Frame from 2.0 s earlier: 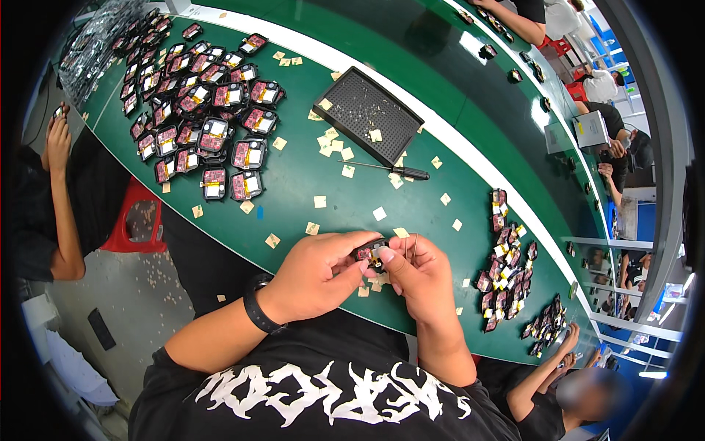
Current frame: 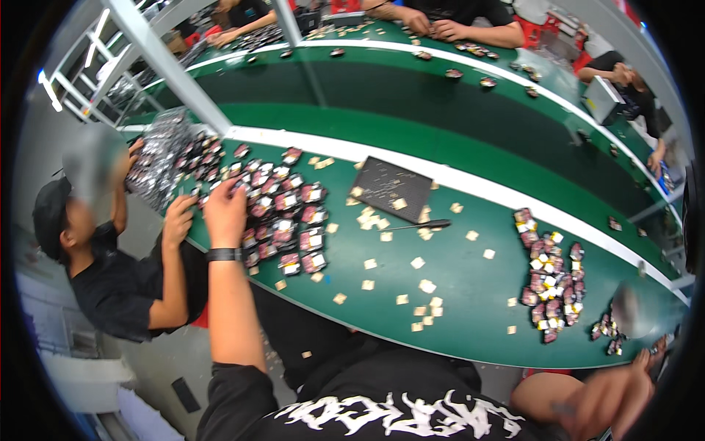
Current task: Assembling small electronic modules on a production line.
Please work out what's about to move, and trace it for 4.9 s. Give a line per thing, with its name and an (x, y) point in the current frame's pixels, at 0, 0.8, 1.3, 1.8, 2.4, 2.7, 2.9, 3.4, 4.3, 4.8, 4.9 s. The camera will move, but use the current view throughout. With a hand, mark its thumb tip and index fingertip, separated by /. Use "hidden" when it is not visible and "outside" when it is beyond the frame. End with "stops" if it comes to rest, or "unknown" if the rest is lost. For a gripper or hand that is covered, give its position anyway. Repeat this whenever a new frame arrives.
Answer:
small black electronic module: (523, 218) (503, 231) (419, 302) (412, 294) (413, 297) (413, 296) (412, 299) (415, 301) (411, 297) (418, 303) (419, 305)
metal tweezers: hidden hidden hidden hidden (434, 336) (435, 309) (431, 311) hidden hidden (452, 292) (454, 292)
left hand: (241, 189)/(235, 182) (401, 302)/(408, 288) (413, 299)/(425, 282) (410, 301)/(410, 280) (409, 300)/(408, 287) (408, 301)/(406, 288) (405, 299)/(404, 289) (413, 303)/(415, 289) (414, 307)/(420, 292) (417, 311)/(428, 294) (420, 311)/(430, 296)

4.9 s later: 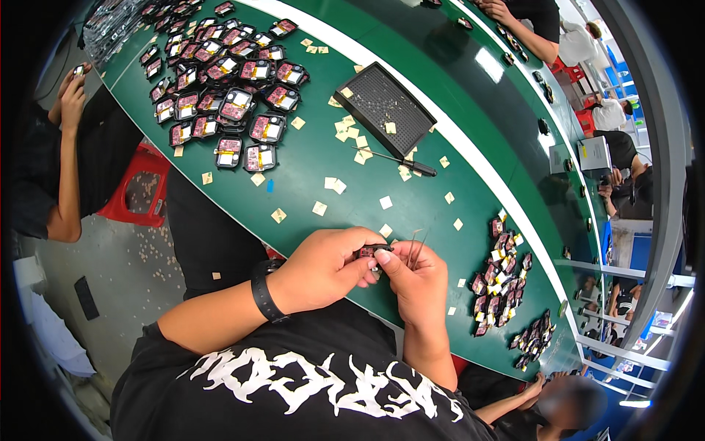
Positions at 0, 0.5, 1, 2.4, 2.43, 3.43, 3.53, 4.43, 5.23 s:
small black electronic module: (373, 254) (376, 257) (356, 244) hidden hidden hidden hidden hidden hidden
small black electronic module: hidden hidden (500, 226) (369, 244) (367, 244) (372, 261) stops
metal tweezers: (414, 251) hidden hidden hidden hidden (400, 268) (399, 268) hidden hidden
left hand: (369, 261)/(384, 246) (364, 262)/(389, 239) (348, 249)/(368, 229) (370, 259)/(390, 227) (369, 261)/(388, 228) (364, 265)/(384, 241) (362, 267)/(383, 242) (364, 267)/(386, 246) (371, 265)/(383, 257)
right hand: (383, 255)/(383, 251) (461, 263)/(451, 276) (494, 232)/(510, 211) (417, 260)/(418, 260) (417, 260)/(416, 271) (386, 272)/(397, 272) (386, 274)/(398, 273) (384, 291)/(396, 280) (382, 273)/(388, 274)

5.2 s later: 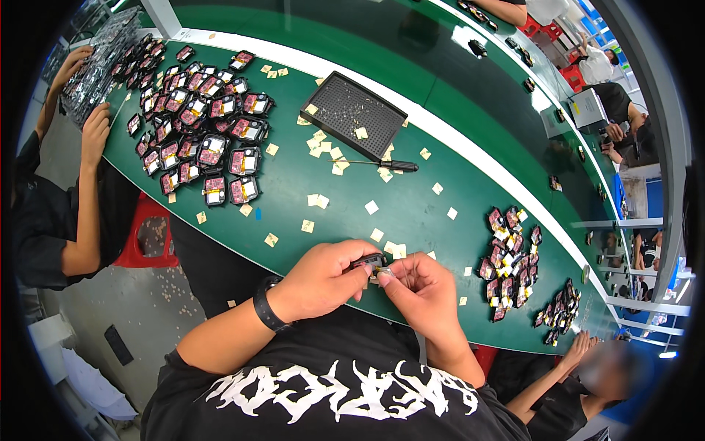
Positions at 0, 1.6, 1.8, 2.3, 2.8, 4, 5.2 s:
small black electronic module: (369, 265) (359, 259) (357, 260) (354, 256) (360, 273) (214, 135) hidden
small black electronic module: hidden hidden hidden hidden hidden (501, 228) (368, 250)
left hand: (369, 270)/(381, 260) (358, 272)/(379, 245) (355, 272)/(377, 245) (350, 265)/(370, 234) (347, 284)/(383, 252) (216, 142)/(212, 123) (366, 257)/(374, 237)
right hand: (382, 276)/(388, 276) (370, 258)/(378, 256) (367, 261)/(371, 254) (391, 258)/(394, 252) (487, 248)/(503, 227) (506, 235)/(505, 223) (410, 269)/(409, 297)

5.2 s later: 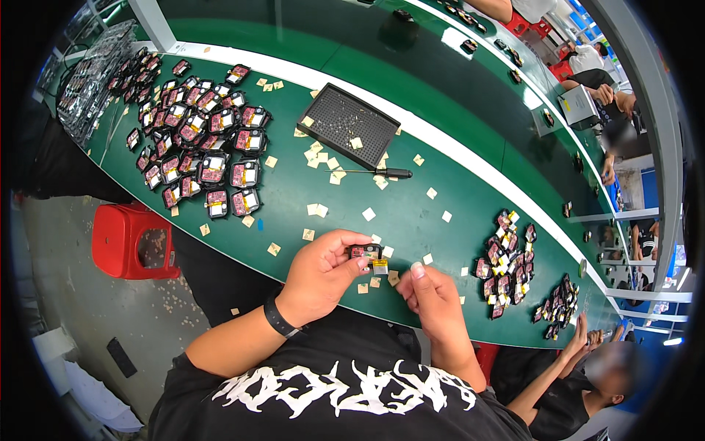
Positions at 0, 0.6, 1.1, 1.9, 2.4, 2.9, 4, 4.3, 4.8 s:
small black electronic module: (367, 255) (369, 257) (362, 256) (363, 255) (366, 258) (366, 259) (368, 266) (379, 263) (372, 265)
metal tweezers: hidden (394, 296) (398, 285) (405, 267) hidden hidden hidden hidden hidden
left hand: (365, 262)/(372, 242) (358, 260)/(368, 248) (353, 255)/(361, 240) (360, 262)/(364, 242) (360, 264)/(366, 242) (365, 264)/(373, 244) (360, 277)/(375, 257) (364, 273)/(380, 252) (367, 274)/(382, 250)
right hand: (408, 271)/(408, 299) (379, 270)/(388, 267) (378, 272)/(391, 272) (382, 266)/(383, 255) (382, 268)/(380, 253) (381, 269)/(386, 267) (375, 268)/(383, 258) (379, 267)/(382, 264) (419, 271)/(423, 286)

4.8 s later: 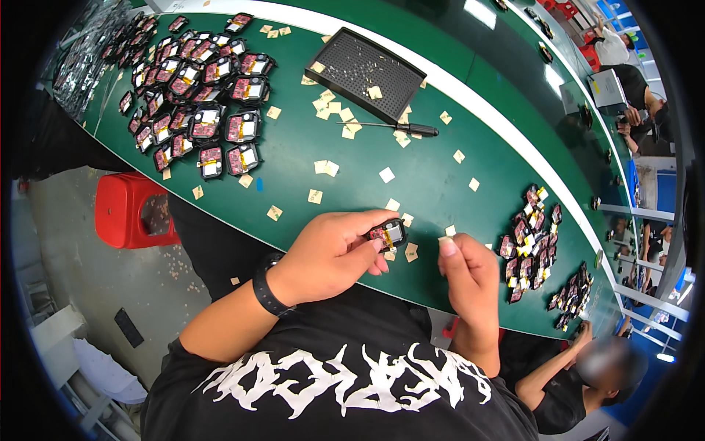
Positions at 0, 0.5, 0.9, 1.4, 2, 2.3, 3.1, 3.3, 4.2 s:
small black electronic module: (387, 235) (389, 244) (395, 251) (394, 253) (387, 250) (378, 252) (159, 115) hidden hidden
small black electronic module: hidden hidden hidden hidden hidden hidden (528, 185) (507, 204) (369, 226)
metal tweezers: hidden (415, 271) (399, 268) (396, 270) (420, 271) hidden hidden hidden (423, 236)
left hand: (381, 245)/(398, 218) (362, 258)/(400, 224) (362, 262)/(407, 230) (363, 263)/(407, 235) (371, 261)/(395, 232) (371, 255)/(388, 241) (161, 114)/(153, 106) (160, 106)/(150, 96) (371, 236)/(372, 200)
right hand: (439, 245)/(441, 262) (422, 279)/(422, 265) (417, 279)/(414, 262) (416, 281)/(412, 266) (436, 281)/(437, 267) (524, 222)/(540, 210) (522, 200)/(537, 169) (495, 229)/(517, 183) (414, 243)/(407, 247)

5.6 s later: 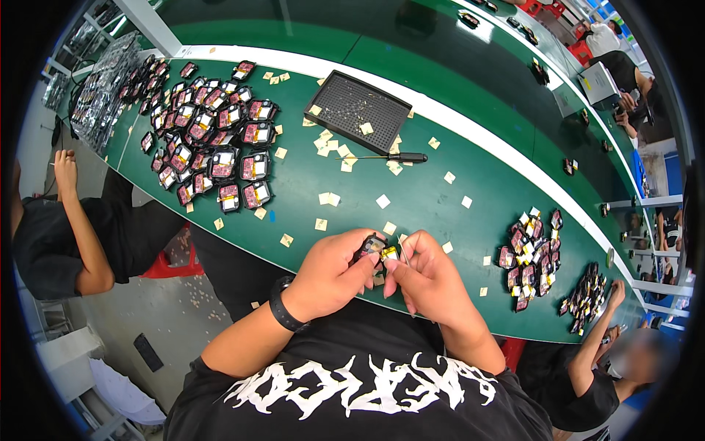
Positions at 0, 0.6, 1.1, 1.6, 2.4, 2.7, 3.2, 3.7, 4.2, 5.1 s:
small black electronic module: (372, 251) (376, 250) (375, 253) (378, 251) (376, 253) (381, 260) (373, 251) (381, 255) (318, 217) (169, 111)
metal tweezers: (403, 256) (415, 252) (402, 262) (397, 261) (413, 268) (418, 252) (407, 246) (410, 251) (456, 258) (513, 266)
left hand: (375, 256)/(385, 243) (374, 256)/(387, 241) (370, 261)/(385, 242) (373, 264)/(389, 240) (370, 261)/(389, 247) (368, 272)/(392, 250) (373, 264)/(378, 248) (369, 269)/(386, 247) (317, 220)/(320, 207) (177, 107)/(168, 103)
right hand: (390, 262)/(400, 261) (385, 264)/(389, 242) (391, 264)/(393, 258) (387, 261)/(386, 256) (390, 264)/(392, 253) (386, 264)/(394, 249) (388, 252)/(387, 246) (396, 258)/(392, 248) (514, 280)/(532, 236) (515, 270)/(526, 245)

